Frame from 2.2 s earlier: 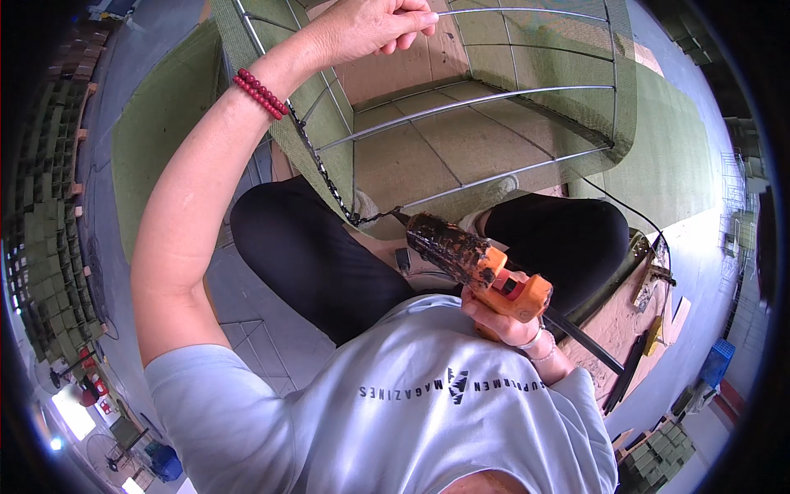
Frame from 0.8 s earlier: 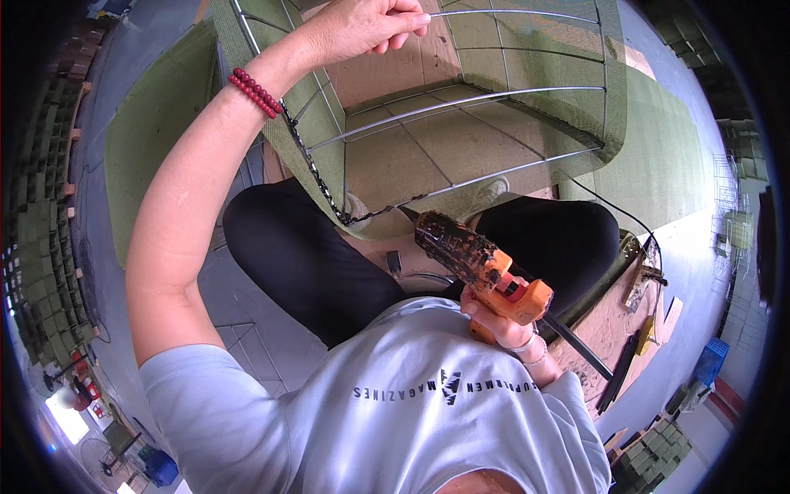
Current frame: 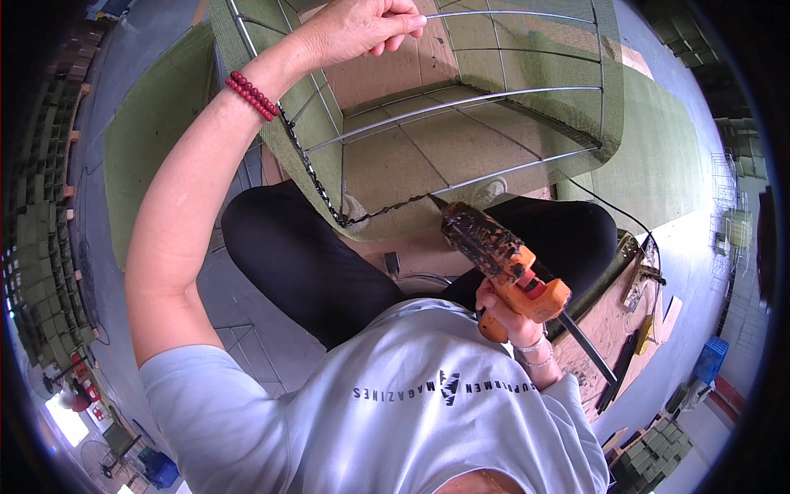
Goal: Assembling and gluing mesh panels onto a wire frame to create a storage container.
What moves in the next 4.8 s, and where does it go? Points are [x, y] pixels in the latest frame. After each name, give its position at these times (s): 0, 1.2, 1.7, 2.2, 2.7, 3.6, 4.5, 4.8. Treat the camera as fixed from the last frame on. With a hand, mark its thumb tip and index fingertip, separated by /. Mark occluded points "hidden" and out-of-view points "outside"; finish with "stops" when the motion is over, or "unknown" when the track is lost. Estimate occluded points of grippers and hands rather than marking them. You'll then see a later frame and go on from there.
orange hot glue gun: [504, 263] [543, 235] [549, 224] [532, 225] [542, 248] [521, 259] [528, 258] [536, 256]
left hand: [420, 19]/[407, 38] [424, 28]/[414, 46] [426, 28]/[409, 47] [427, 34]/[407, 54] [430, 35]/[409, 55] [427, 32]/[408, 50] [426, 28]/[415, 44] [425, 27]/[412, 44]
right hand: [477, 304]/[481, 293] [532, 284]/[533, 261] [541, 264]/[538, 238] [530, 271]/[528, 246] [529, 296]/[533, 274] [504, 299]/[506, 287] [508, 295]/[510, 276] [514, 291]/[517, 270]

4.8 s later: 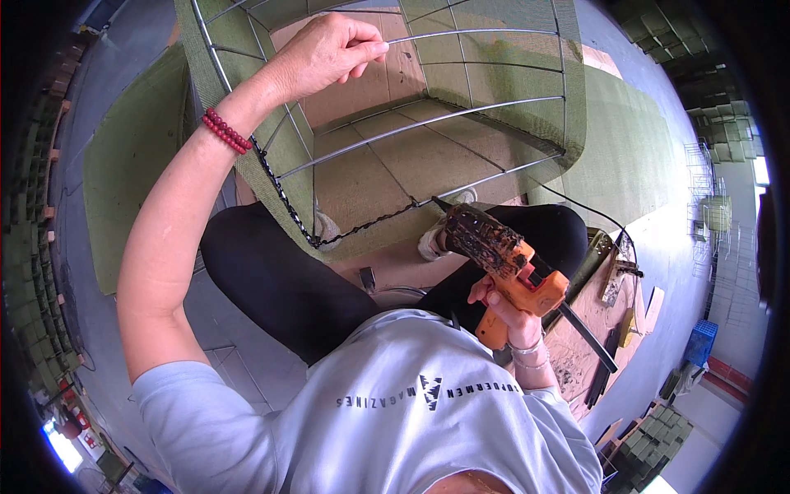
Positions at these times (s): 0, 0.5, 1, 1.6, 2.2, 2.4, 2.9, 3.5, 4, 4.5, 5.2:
orange hot glue gun: [506, 261] [510, 260] [522, 255] [525, 256] [517, 257] [528, 252] [515, 255] [564, 233] [572, 222] [573, 219] [566, 239]
right hand: [486, 296]/[488, 276] [488, 296]/[490, 271] [502, 288]/[504, 262] [504, 287]/[508, 264] [497, 290]/[501, 263] [505, 287]/[506, 265] [493, 290]/[494, 268] [546, 256]/[547, 244] [555, 252]/[559, 231] [559, 246]/[561, 229] [548, 267]/[551, 251]

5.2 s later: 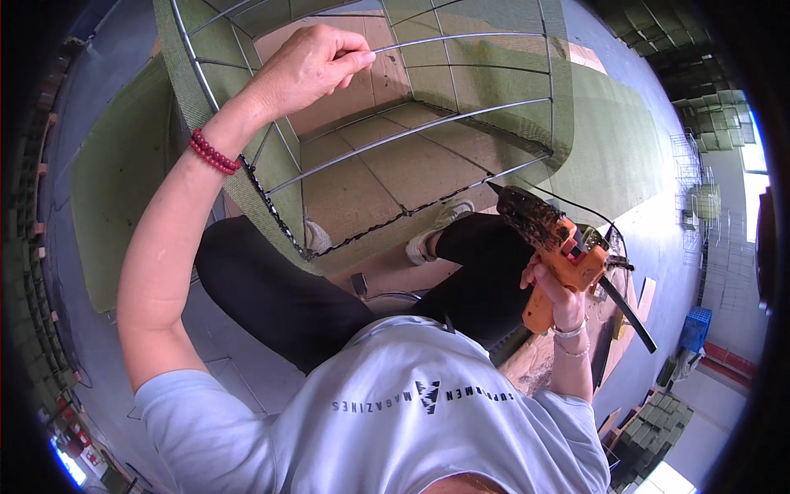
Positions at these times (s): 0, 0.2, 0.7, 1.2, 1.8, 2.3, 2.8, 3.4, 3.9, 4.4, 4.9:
orange hot glue gun: [553, 238] [546, 236] [545, 239] [542, 239] [534, 243] [529, 244] [547, 238] [553, 234] [553, 231] [550, 230] [555, 214]
wire frame basket with green mesh: [373, 125] [368, 120] [370, 119] [368, 116] [369, 115] [369, 110] [369, 109] [369, 109] [367, 111] stops
right hand: [537, 267]/[539, 250] [529, 266]/[531, 255] [523, 269]/[525, 257] [522, 267]/[524, 257] [513, 274]/[515, 259] [508, 275]/[510, 261] [525, 263]/[528, 250] [531, 256]/[532, 247] [533, 253]/[535, 243] [533, 255]/[536, 242] [542, 242]/[544, 231]

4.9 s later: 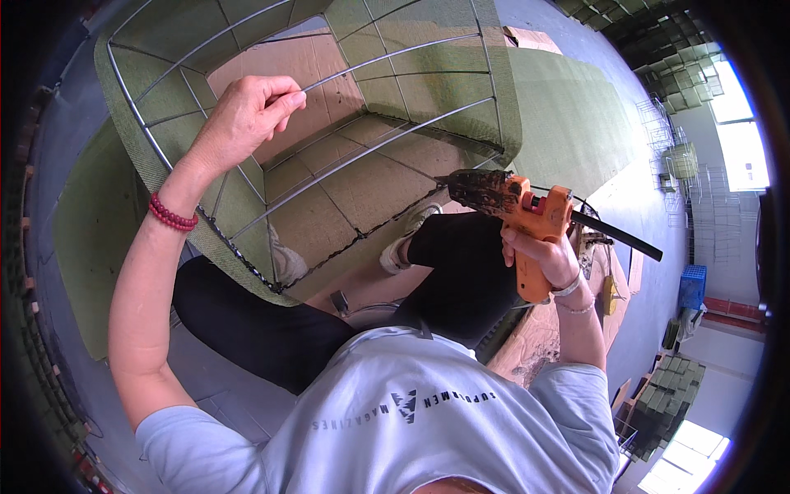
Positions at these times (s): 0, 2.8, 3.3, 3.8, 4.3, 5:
orange hot glue gun: [516, 206] [535, 209] [539, 212] [534, 211] [544, 204] [549, 200]
wire frame basket with green mesh: [311, 140] [313, 124] [316, 125] stops
right hand: [506, 236]/[507, 224] [521, 233]/[517, 228] [526, 235]/[524, 226] [522, 235]/[518, 227] [532, 224]/[527, 218] [533, 218]/[531, 214]

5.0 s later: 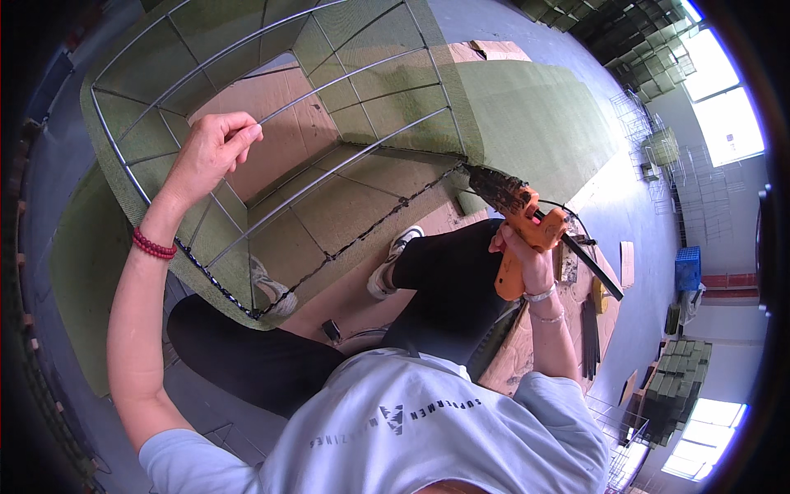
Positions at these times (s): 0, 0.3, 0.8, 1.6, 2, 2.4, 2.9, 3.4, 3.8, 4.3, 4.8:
orange hot glue gun: [518, 207] [516, 208] [519, 208] [523, 190] [523, 181] [520, 172] [518, 158] [521, 158] [506, 177] [517, 172] [517, 179]
right hand: [504, 227]/[503, 224] [505, 227]/[503, 223] [507, 229]/[504, 226] [511, 212]/[508, 208] [510, 204]/[508, 203] [507, 196]/[504, 192] [504, 183]/[503, 178] [507, 182]/[505, 179] [494, 204]/[494, 203] [504, 196]/[502, 196] [505, 205]/[503, 203]

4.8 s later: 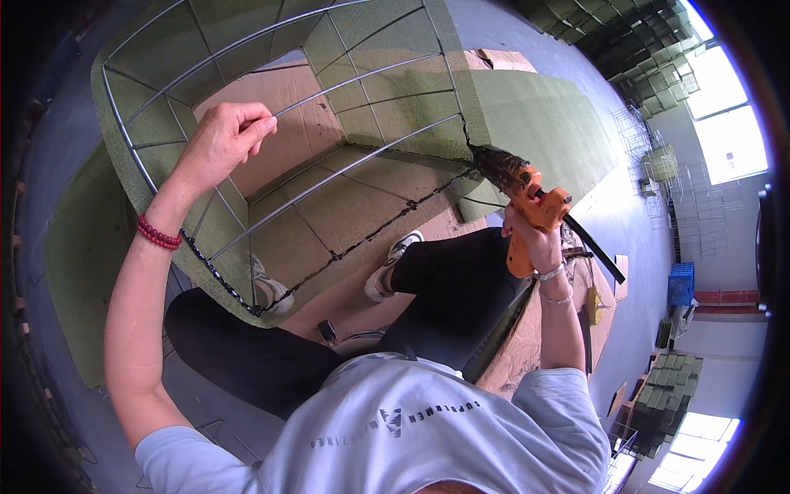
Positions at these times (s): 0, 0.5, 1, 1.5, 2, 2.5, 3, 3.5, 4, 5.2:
orange hot glue gun: [523, 189] [528, 195] [528, 199] [539, 181] [529, 203] [528, 201] [527, 199] [529, 195] [529, 170] [526, 157]
right hand: [510, 214]/[508, 212] [517, 220]/[514, 219] [516, 222]/[516, 220] [525, 208]/[525, 205] [516, 229]/[516, 222] [518, 226]/[518, 219] [517, 224]/[518, 218] [516, 220]/[518, 215] [515, 197]/[517, 194] [512, 184]/[511, 179]

